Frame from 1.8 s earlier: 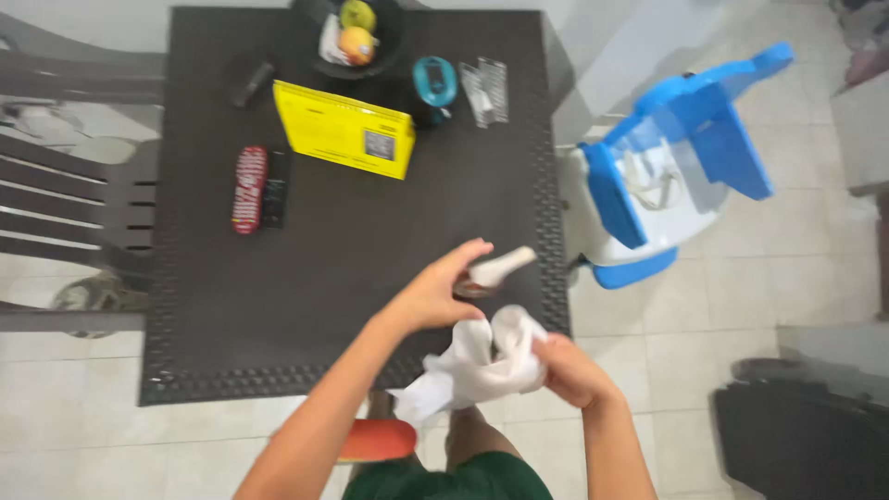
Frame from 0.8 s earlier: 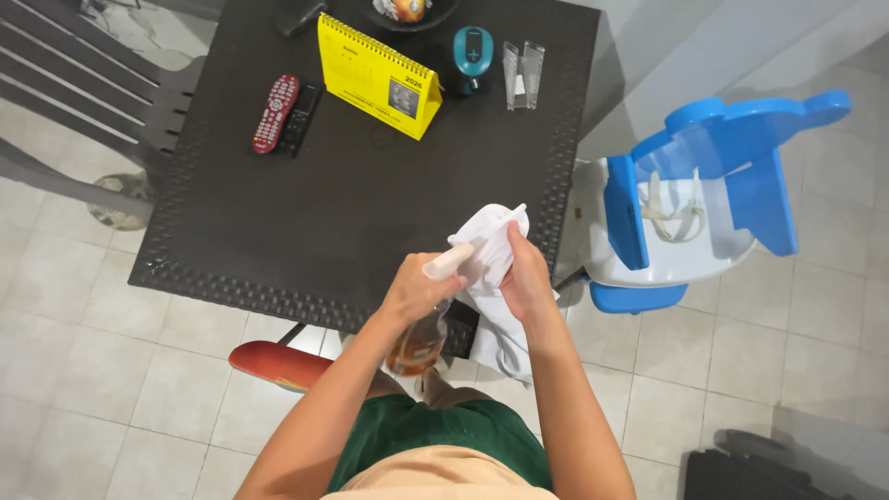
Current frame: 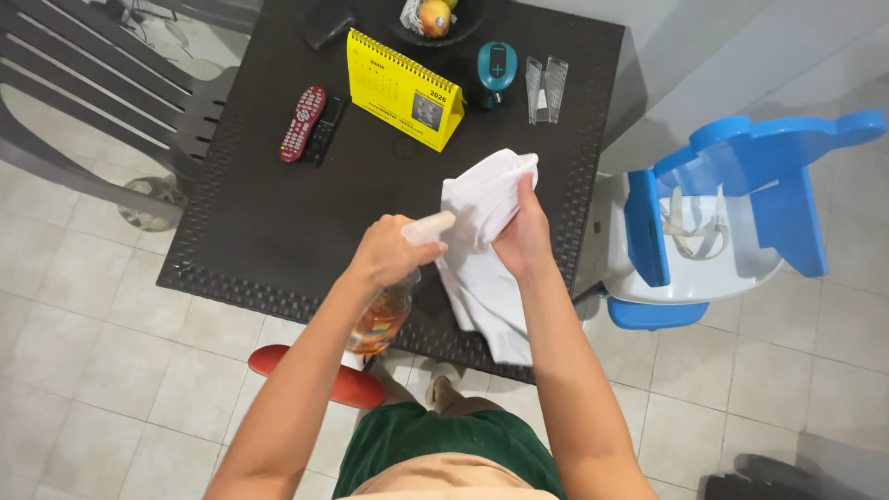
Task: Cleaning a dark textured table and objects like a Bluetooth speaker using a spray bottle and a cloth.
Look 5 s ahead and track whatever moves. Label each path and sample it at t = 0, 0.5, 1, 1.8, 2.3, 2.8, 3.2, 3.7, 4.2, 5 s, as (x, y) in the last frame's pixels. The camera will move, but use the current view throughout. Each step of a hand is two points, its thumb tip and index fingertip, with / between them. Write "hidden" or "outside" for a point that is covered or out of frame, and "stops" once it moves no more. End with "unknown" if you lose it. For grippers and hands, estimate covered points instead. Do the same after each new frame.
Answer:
clear spray bottle with orange liquid: (390, 294) (447, 298) (520, 291) (512, 302) (498, 283) (497, 286) (484, 291) (484, 283) (487, 288) (491, 304)
white cloth: (485, 247) (505, 245) (482, 241) (475, 239) (455, 209) (453, 205) (448, 200) (443, 202) (440, 203) (428, 208)
left hand: (442, 252)/(424, 249) (465, 219)/(451, 236) (443, 249)/(428, 226) (438, 220)/(446, 218) (419, 183)/(440, 174) (413, 179)/(438, 170) (408, 176)/(434, 167) (406, 179)/(430, 171) (403, 182)/(427, 175) (383, 179)/(389, 184)
right hand: (528, 174)/(493, 164) (427, 291)/(452, 217) (515, 257)/(521, 217) (508, 262)/(503, 249) (483, 267)/(476, 247) (478, 264)/(466, 230) (484, 268)/(471, 242) (479, 263)/(479, 246) (481, 270)/(478, 246) (504, 260)/(493, 231)

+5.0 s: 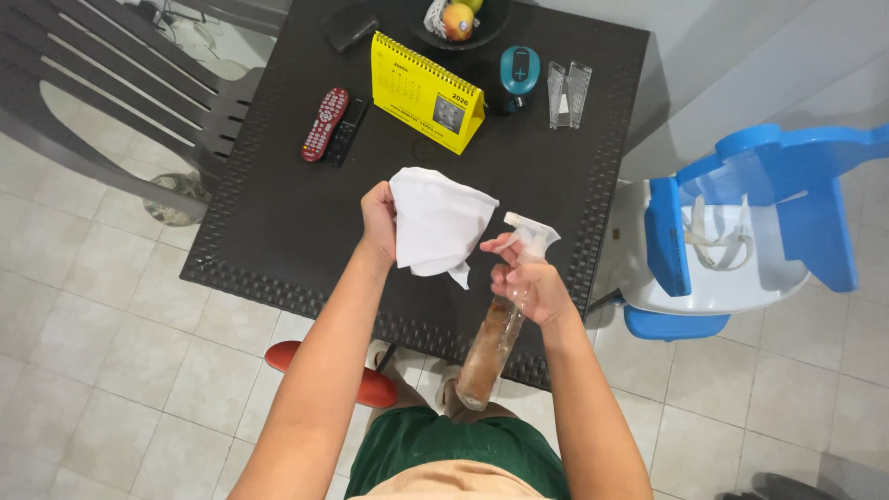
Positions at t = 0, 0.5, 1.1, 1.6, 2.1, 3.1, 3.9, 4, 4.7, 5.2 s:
clear spray bottle with orange liquid: (501, 322) (570, 278) (544, 292) (542, 284) (534, 305) (534, 147) (518, 171) stops
white cloth: (439, 222) (438, 224) (440, 233) (441, 232) (431, 232) (395, 250) (322, 248) (312, 246) (307, 252) (295, 251)
left hand: (395, 192)/(402, 197) (411, 189)/(429, 190) (419, 198)/(414, 214) (417, 197)/(429, 205) (394, 199)/(417, 200) (357, 221)/(384, 218) (296, 212)/(310, 206) (275, 210)/(287, 200) (211, 258)/(194, 263) (203, 268)/(206, 265)
right hand: (515, 277)/(504, 247) (494, 269)/(479, 240) (477, 294)/(461, 268) (486, 287)/(475, 264) (492, 315)/(480, 291) (528, 142)/(558, 113) (337, 232)/(332, 232) (335, 229)/(335, 232) (262, 260)/(268, 227) (263, 270)/(264, 227)

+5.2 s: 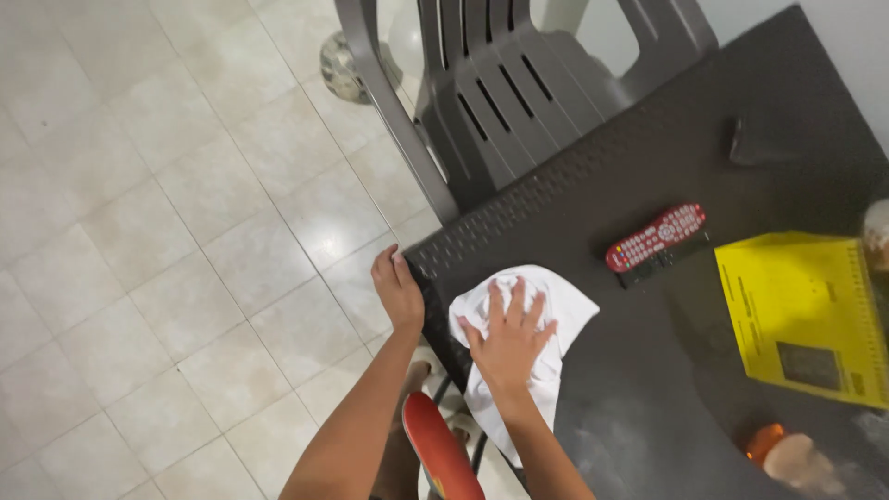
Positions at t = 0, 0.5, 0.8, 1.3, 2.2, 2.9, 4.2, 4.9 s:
white cloth: (517, 340) (509, 284) (514, 298) (512, 301) (498, 309) (501, 329) (506, 351) (483, 312)
left hand: (396, 258)/(394, 246) (394, 258)/(395, 251) (397, 257)/(400, 252) (390, 263)/(399, 257) (382, 258)/(399, 255) (382, 258)/(398, 257) (370, 247)/(390, 247) (367, 238)/(391, 229)
right hand: (465, 324)/(497, 280) (464, 268)/(463, 232) (472, 306)/(466, 266) (483, 296)/(484, 252) (464, 328)/(451, 288) (472, 350)/(453, 310) (478, 385)/(455, 351) (442, 327)/(412, 298)

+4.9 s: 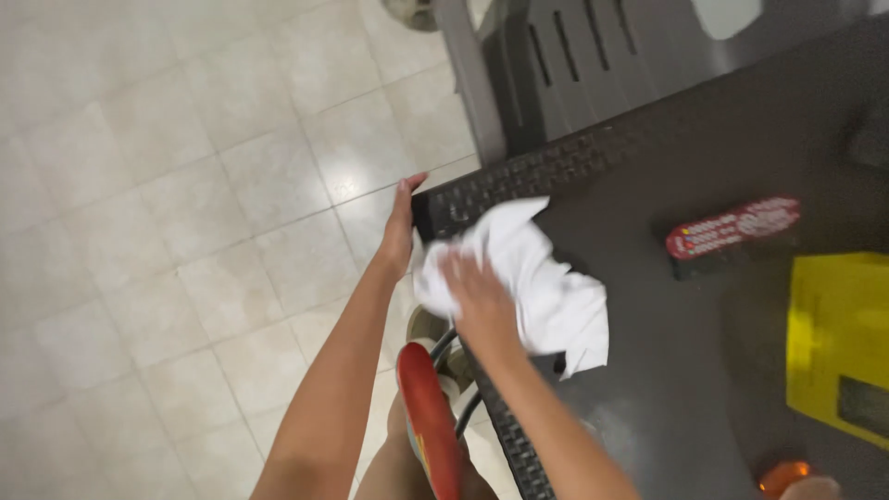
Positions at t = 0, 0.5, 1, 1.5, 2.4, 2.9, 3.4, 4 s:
white cloth: (520, 286) (589, 272) (558, 318) (599, 241) (552, 284) (616, 244) (587, 312) (571, 332)
left hand: (401, 181)/(427, 176) (461, 223)/(417, 199) (461, 224)/(418, 200) (466, 226)/(420, 200) (470, 223)/(420, 196) (468, 229)/(420, 204) (474, 221)/(425, 196) (475, 214)/(427, 189)
right hand: (469, 294)/(443, 257) (544, 269)/(549, 220) (519, 335)/(513, 286) (562, 197)/(568, 168) (512, 292)/(506, 259) (597, 206)/(621, 168) (560, 311)/(566, 262) (528, 353)/(526, 301)

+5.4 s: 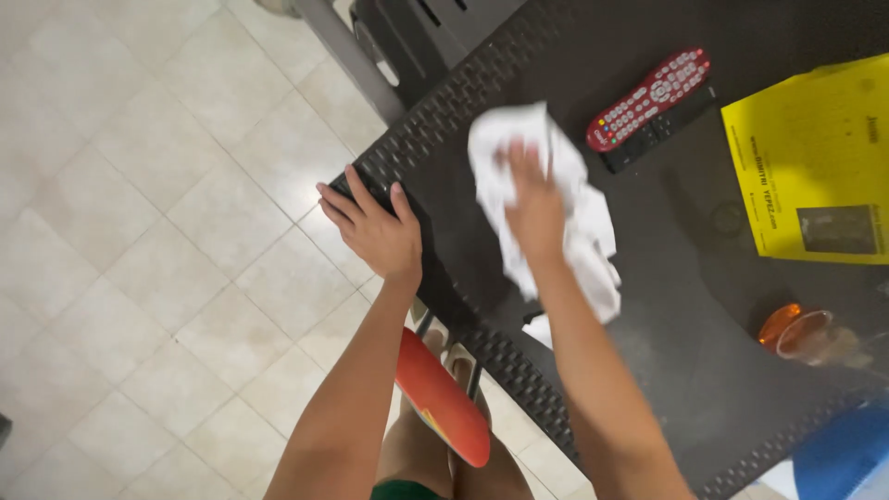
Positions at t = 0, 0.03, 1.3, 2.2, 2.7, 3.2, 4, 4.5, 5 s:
white cloth: (547, 217) (550, 232) (547, 220) (503, 176) (554, 111) (519, 149) (529, 318) (592, 270) (611, 352)
left hand: (395, 184)/(347, 166) (395, 184)/(347, 166) (386, 193)/(355, 171) (392, 189)/(354, 167) (390, 193)/(351, 173) (373, 194)/(331, 177) (368, 233)/(329, 213) (484, 262)/(422, 247) (563, 310)/(543, 261)
right hand: (511, 200)/(515, 141) (515, 224)/(514, 169) (521, 180)/(525, 129) (451, 171)/(439, 117) (551, 39)/outside (503, 109)/(493, 64) (503, 344)/(477, 329) (562, 257)/(551, 222) (683, 338)/(632, 306)

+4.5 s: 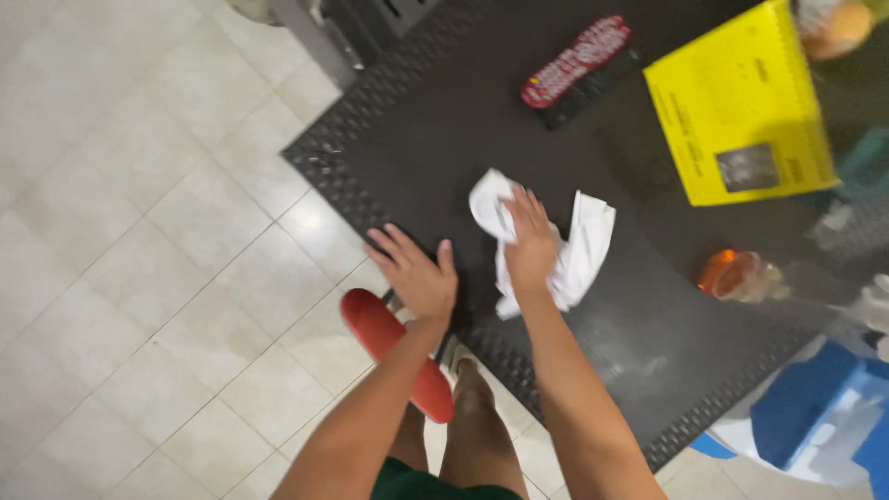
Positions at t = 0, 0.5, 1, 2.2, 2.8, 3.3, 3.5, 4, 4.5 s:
white cloth: (543, 246) (556, 313) (703, 417) (684, 397) (601, 340) (691, 353) (699, 421) (723, 410) (736, 404)
left hand: (446, 240)/(389, 226) (503, 265)/(492, 231) (664, 410)/(670, 336) (601, 402)/(625, 372) (498, 314)/(478, 302) (585, 299)/(603, 290) (667, 320)/(675, 311) (655, 391)/(677, 325) (621, 351)/(615, 317)
right hand: (518, 237)/(504, 203) (616, 296)/(574, 271) (852, 384)/(715, 347) (742, 455)/(735, 428) (723, 389)/(664, 371) (821, 469)/(763, 415) outside/(771, 451) outside/(870, 453) outside

